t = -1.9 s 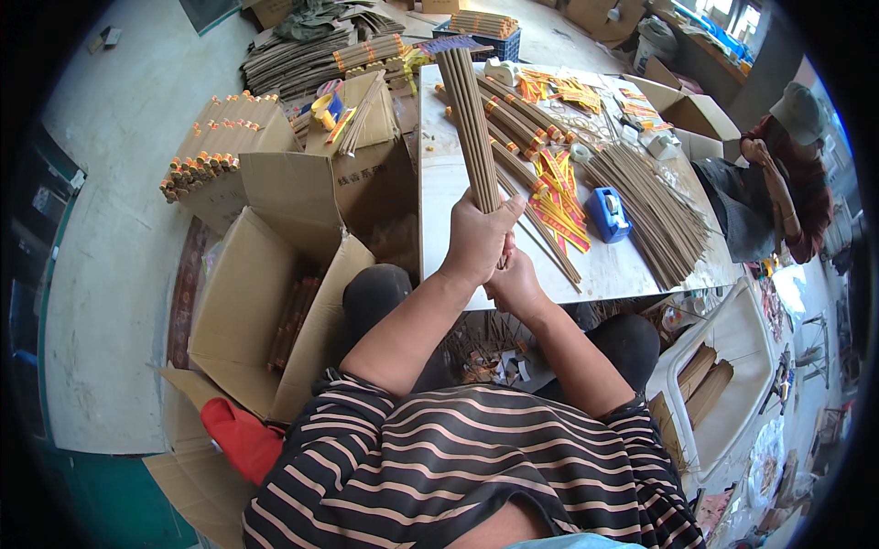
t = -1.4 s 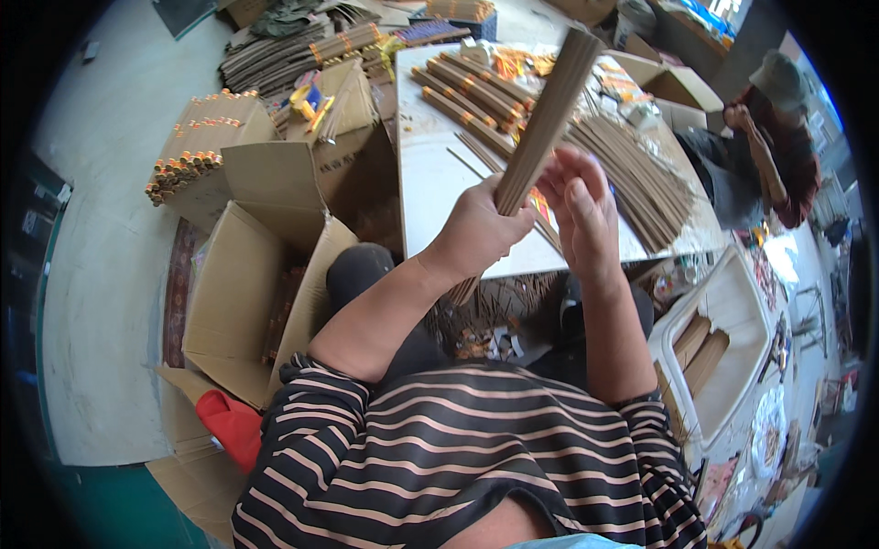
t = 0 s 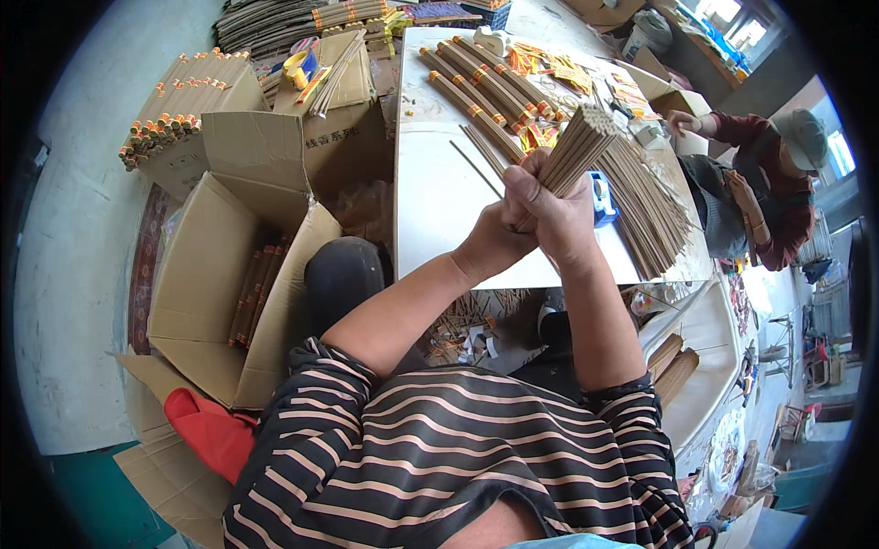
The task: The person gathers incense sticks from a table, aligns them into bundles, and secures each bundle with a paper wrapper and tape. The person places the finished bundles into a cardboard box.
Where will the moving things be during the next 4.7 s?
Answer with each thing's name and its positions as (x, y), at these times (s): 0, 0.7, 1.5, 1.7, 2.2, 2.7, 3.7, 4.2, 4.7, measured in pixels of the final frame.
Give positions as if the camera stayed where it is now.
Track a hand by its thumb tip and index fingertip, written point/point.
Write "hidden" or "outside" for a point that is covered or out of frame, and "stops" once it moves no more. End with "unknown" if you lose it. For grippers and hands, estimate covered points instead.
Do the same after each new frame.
bundle of brown incense sticks: (543, 189) (565, 181) (572, 189) (582, 206) (581, 219) (479, 187) (442, 187) (446, 187) (454, 185)
red and yellow paper wrapper: hidden hidden hidden hidden hidden hidden hidden (560, 201) (560, 179)
left hand: (547, 239)/(544, 213) (555, 220)/(544, 197) (547, 218)/(541, 199) (560, 254)/(554, 245) (551, 258)/(547, 231) (507, 219)/(495, 217) (469, 198)/(460, 200) (475, 201)/(463, 203) (482, 205)/(470, 206)
right hand: (505, 174)/(518, 188) (541, 147)/(550, 175) (580, 129)/(586, 150) (587, 159)/(594, 180) (574, 184)/(583, 208) (677, 121)/(668, 107) (546, 212)/(552, 204) (557, 195)/(558, 193) (562, 179)/(564, 180)

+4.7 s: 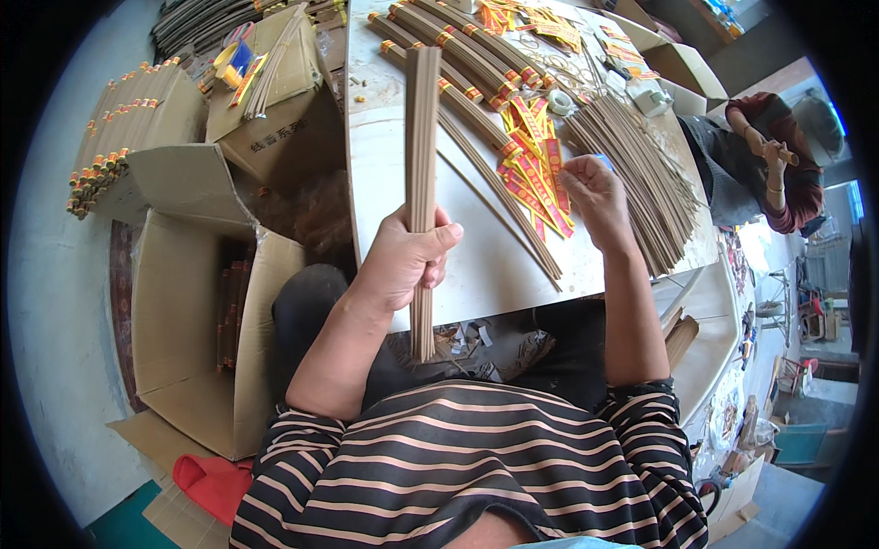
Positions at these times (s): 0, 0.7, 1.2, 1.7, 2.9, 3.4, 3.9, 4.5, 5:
bundle of brown incense sticks: (420, 206) (492, 288) (508, 306) (504, 306) (499, 320) (502, 331) (469, 294) (524, 339) (527, 328)
red and yellow paper wrapper: (556, 170) (534, 337) (538, 344) (532, 337) (527, 340) (521, 348) (546, 280) (518, 281) (518, 281)
left hand: (460, 230)/(445, 231) (509, 323)/(504, 292) (511, 326)/(505, 300) (499, 322)/(491, 300) (515, 349)/(512, 319) (515, 366)/(516, 333) (505, 319)/(483, 313) (534, 365)/(524, 349) (523, 331)/(514, 298)
right hand: (559, 171)/(561, 171) (522, 314)/(517, 311) (523, 320)/(528, 331) (521, 316)/(515, 316) (512, 329)/(511, 317) (509, 345)/(512, 334) (531, 258)/(533, 259) (596, 266)/(579, 287) (576, 261)/(576, 282)

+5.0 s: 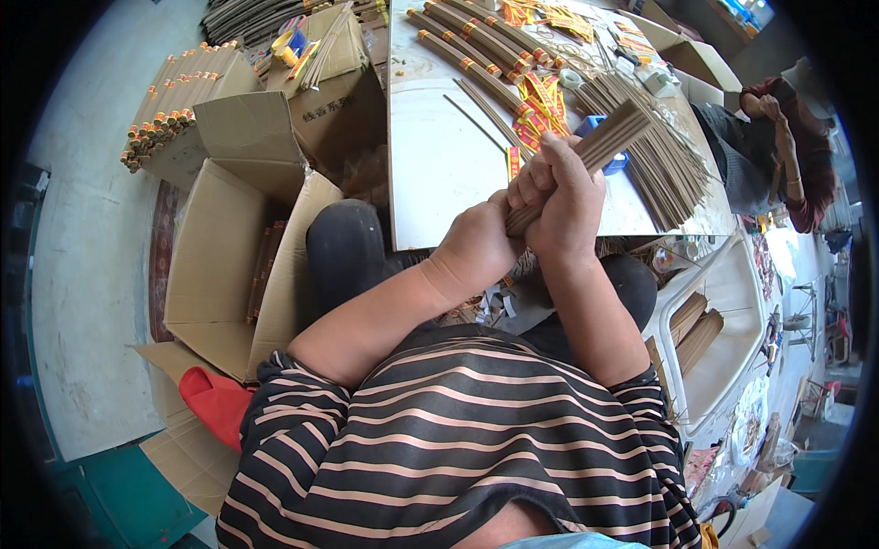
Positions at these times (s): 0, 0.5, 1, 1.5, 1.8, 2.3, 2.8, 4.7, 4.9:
bundle of brown incense sticks: (525, 215) (524, 217) (449, 189) (434, 182) (444, 195) (490, 228) (501, 230) stops
red and yellow paper wrapper: (514, 163) (514, 163) (514, 163) (511, 154) (493, 163) (480, 230) (496, 229) (514, 243) (510, 239)
left hand: (526, 233)/(518, 206) (512, 236)/(502, 201) (471, 211)/(459, 201) (460, 202)/(451, 194) (472, 213)/(462, 203) (510, 249)/(498, 227) (513, 249)/(503, 232) (496, 225)/(508, 261) (494, 225)/(504, 255)
right hand: (550, 136)/(555, 156) (553, 135)/(561, 160) (611, 76)/(600, 88) (520, 167)/(530, 166) (516, 182)/(510, 182) (486, 232)/(496, 247) (495, 231)/(511, 254) (506, 250)/(518, 248) (502, 250)/(536, 239)

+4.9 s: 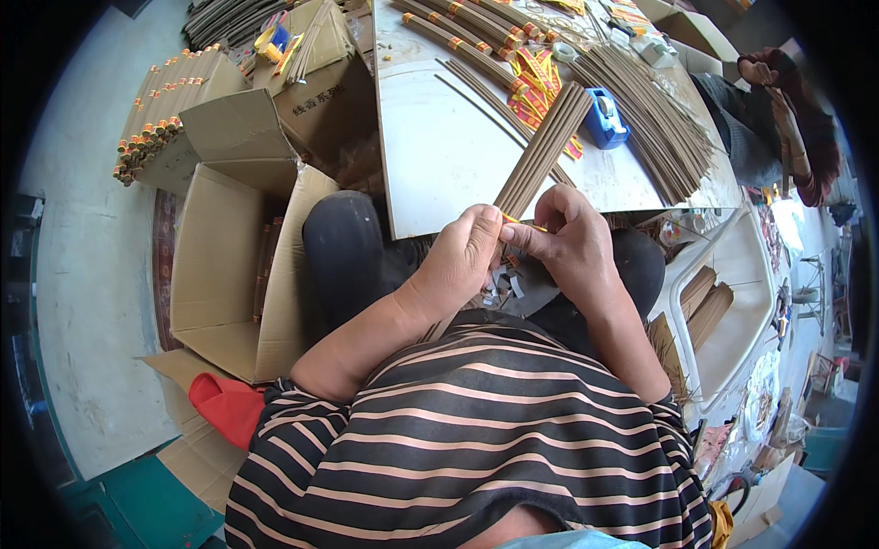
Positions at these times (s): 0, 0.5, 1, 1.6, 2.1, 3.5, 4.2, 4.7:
bundle of brown incense sticks: (504, 215) (504, 214) (510, 226) (537, 239) (541, 243) (523, 208) (522, 198) (524, 193)
red and yellow paper wrapper: (511, 222) (508, 221) (507, 233) (518, 255) (523, 258) (518, 234) (521, 207) (523, 201)
left hand: (493, 208)/(506, 238) (497, 216)/(499, 205) (503, 221)/(516, 201) (510, 230)/(497, 193) (516, 227)/(539, 267) (506, 250)/(506, 179) (515, 235)/(509, 163) (520, 222)/(529, 164)
right hand: (504, 234)/(540, 219) (506, 233)/(504, 233) (528, 235)/(508, 231) (541, 261)/(508, 230) (546, 265)/(504, 213) (524, 209)/(519, 203) (522, 208)/(520, 184) (529, 207)/(534, 171)

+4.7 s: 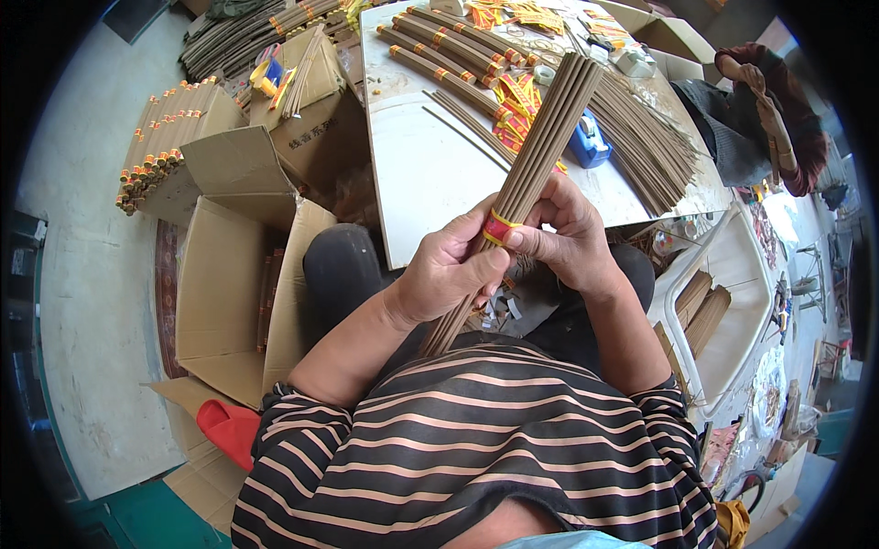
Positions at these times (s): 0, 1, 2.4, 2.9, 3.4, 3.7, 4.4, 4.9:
bundle of brown incense sticks: (505, 220) (515, 184) (562, 134) (562, 135) (561, 131) (565, 141) (544, 180) (540, 182)
red and yellow paper wrapper: (499, 229) (512, 199) (578, 112) (578, 113) (577, 111) (580, 119) (554, 167) (550, 168)
left hand: (502, 248)/(510, 192) (503, 190)/(520, 202) (587, 114)/(585, 122) (586, 115)/(584, 124) (580, 109)/(579, 119) (580, 114)/(584, 128) (563, 180)/(570, 186) (560, 184)/(567, 186)
right hand: (510, 233)/(514, 198) (538, 202)/(539, 194) (599, 160)/(600, 164) (599, 166)/(599, 171) (601, 168)/(602, 173) (626, 162)/(623, 168) (568, 182)/(565, 187) (560, 187)/(567, 189)

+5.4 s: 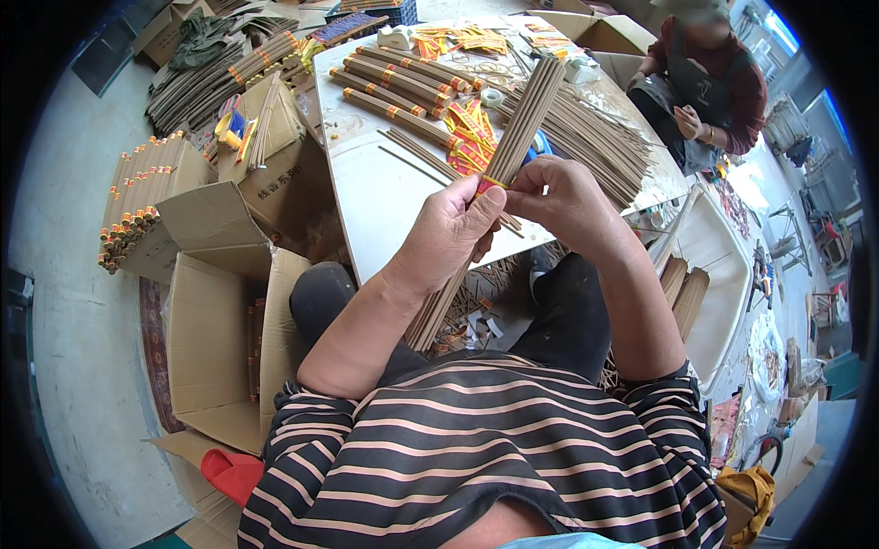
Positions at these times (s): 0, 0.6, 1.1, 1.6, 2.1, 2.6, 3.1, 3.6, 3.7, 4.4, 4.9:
bundle of brown incense sticks: (482, 202) (485, 205) (490, 195) (493, 189) (471, 190) (464, 184) (418, 145) (423, 163) (433, 168) (436, 184) (429, 185)
red and yellow paper wrapper: (489, 188) (490, 194) (491, 194) (492, 195) (470, 190) (464, 184) (420, 148) (432, 191) (438, 194) hidden hidden
left hand: (499, 195)/(508, 203) (487, 190)/(505, 201) (471, 180)/(505, 195) (465, 174)/(512, 197) (443, 171)/(498, 190) (434, 163)/(496, 154) (409, 132)/(442, 141) (452, 107)/(435, 112) (460, 102)/(441, 108) (482, 101)/(456, 118) (470, 115)/(453, 132)
right hand: (501, 204)/(518, 204) (496, 210)/(517, 204) (499, 206)/(511, 197) (506, 194)/(507, 196) (490, 187)/(485, 187) (489, 176)/(478, 177) (493, 161)/(482, 174) (438, 212)/(433, 179) (422, 217)/(420, 178) (402, 203)/(405, 185) (400, 188)/(400, 154)

